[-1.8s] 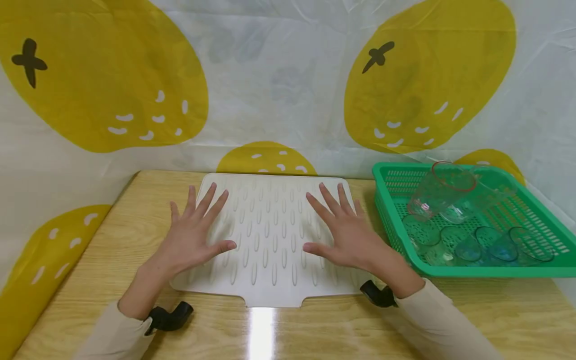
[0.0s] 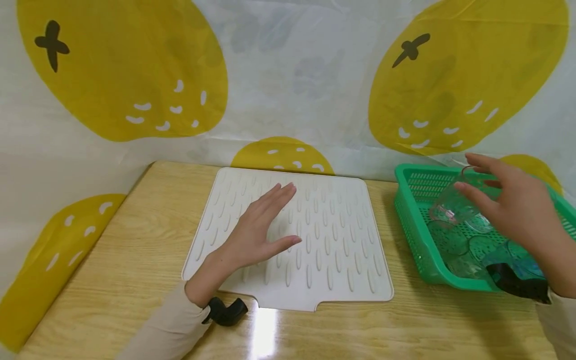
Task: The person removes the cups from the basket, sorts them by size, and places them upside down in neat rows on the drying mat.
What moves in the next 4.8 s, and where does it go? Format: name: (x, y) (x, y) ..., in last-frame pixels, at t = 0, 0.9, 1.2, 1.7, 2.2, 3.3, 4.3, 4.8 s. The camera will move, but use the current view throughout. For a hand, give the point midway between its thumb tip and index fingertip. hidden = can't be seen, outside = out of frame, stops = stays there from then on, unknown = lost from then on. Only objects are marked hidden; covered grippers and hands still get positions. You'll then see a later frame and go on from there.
tall pink transparent cup: (464, 198) (459, 197) (461, 198) (467, 183) (469, 168) (405, 184) (370, 199) (353, 199)
left hand: (302, 213) (331, 214) (336, 214) (343, 216) (350, 214) (361, 200) (346, 206) (331, 200)
right hand: (472, 171) (469, 189) (475, 187) (499, 169) (518, 158) (461, 184) (422, 196) (392, 204)

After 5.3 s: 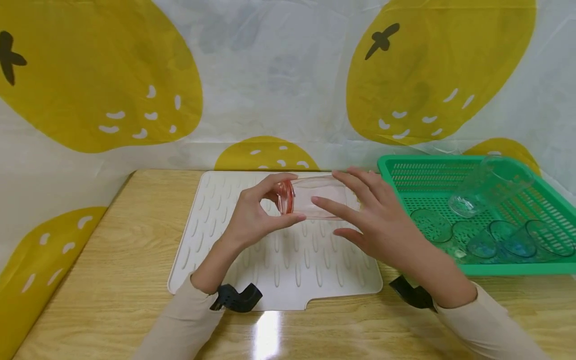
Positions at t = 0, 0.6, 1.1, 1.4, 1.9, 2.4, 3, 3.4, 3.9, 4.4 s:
tall pink transparent cup: (320, 197) (316, 203) (312, 200) (308, 192) (302, 173) (284, 163) (260, 155) (240, 157) (226, 156) (222, 166)
left hand: (306, 198) (302, 200) (293, 195) (273, 204) (236, 205) (211, 208) (193, 219) (194, 232) unknown
right hand: (334, 220) (320, 221) (317, 211) (318, 197) (310, 178) (294, 168) (269, 160) (249, 159) (234, 157) (229, 164)

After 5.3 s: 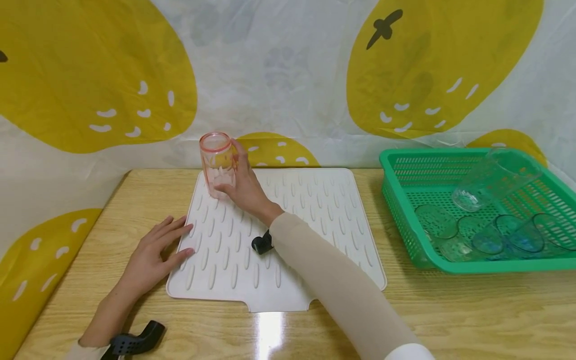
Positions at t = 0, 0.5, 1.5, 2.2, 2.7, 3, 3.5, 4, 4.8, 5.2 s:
right hand: (226, 163) (228, 164) (231, 165) (241, 165) (260, 171) (276, 179) (318, 196) (380, 191) (462, 173) (487, 158)

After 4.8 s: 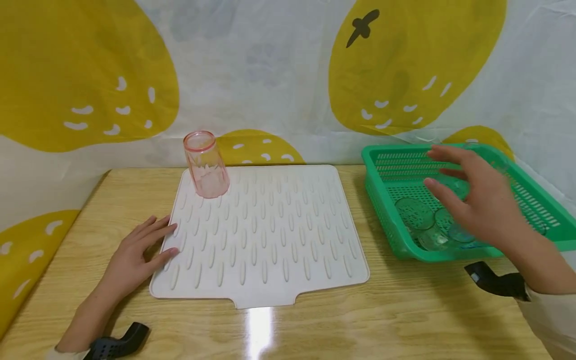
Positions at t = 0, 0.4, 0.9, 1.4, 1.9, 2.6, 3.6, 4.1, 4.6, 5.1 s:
tall clear cup: (462, 173) (462, 173) (462, 173) (462, 173) (463, 173) (467, 161) (460, 136) (436, 137) (402, 143) (372, 154)
left hand: (180, 240) (180, 241) (180, 240) (179, 241) (180, 241) (179, 239) (195, 220) (214, 206) (236, 201) (253, 190)
right hand: (437, 167) (460, 153) (472, 149) (472, 159) (468, 167) (490, 153) (493, 127) (471, 133) (431, 141) (401, 154)

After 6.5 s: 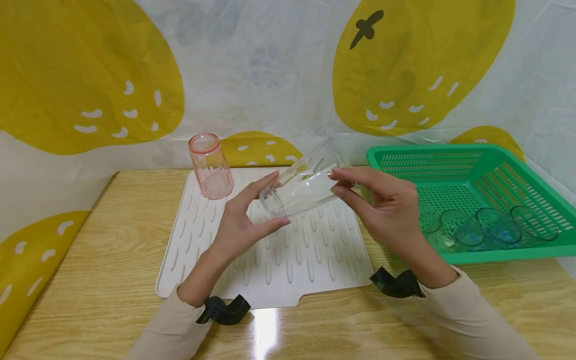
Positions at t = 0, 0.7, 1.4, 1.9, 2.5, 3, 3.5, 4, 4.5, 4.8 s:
tall clear cup: (304, 183) (300, 191) (292, 207) (290, 212) (285, 210) (283, 193) (281, 194) (285, 186) (298, 164) (301, 157)
left hand: (288, 199) (277, 203) (270, 210) (270, 211) (270, 206) (263, 187) (269, 185) (256, 192) (212, 212) (196, 221)
right hand: (340, 186) (342, 189) (308, 223) (298, 232) (294, 233) (295, 212) (288, 211) (293, 195) (307, 168) (310, 159)

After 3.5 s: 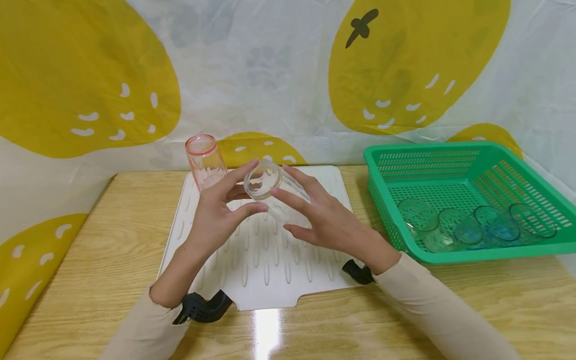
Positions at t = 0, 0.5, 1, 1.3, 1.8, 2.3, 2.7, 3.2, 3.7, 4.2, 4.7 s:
tall clear cup: (278, 195) (282, 187) (295, 164) (298, 158) (301, 156) (301, 162) stops
left hand: (266, 186) (253, 193) (209, 214) (193, 223) (187, 232) (187, 234) stops
right hand: (285, 212) (290, 196) (304, 168) (307, 159) (308, 156) (309, 161) (310, 164) (309, 164) (308, 163) (312, 162) (317, 158)

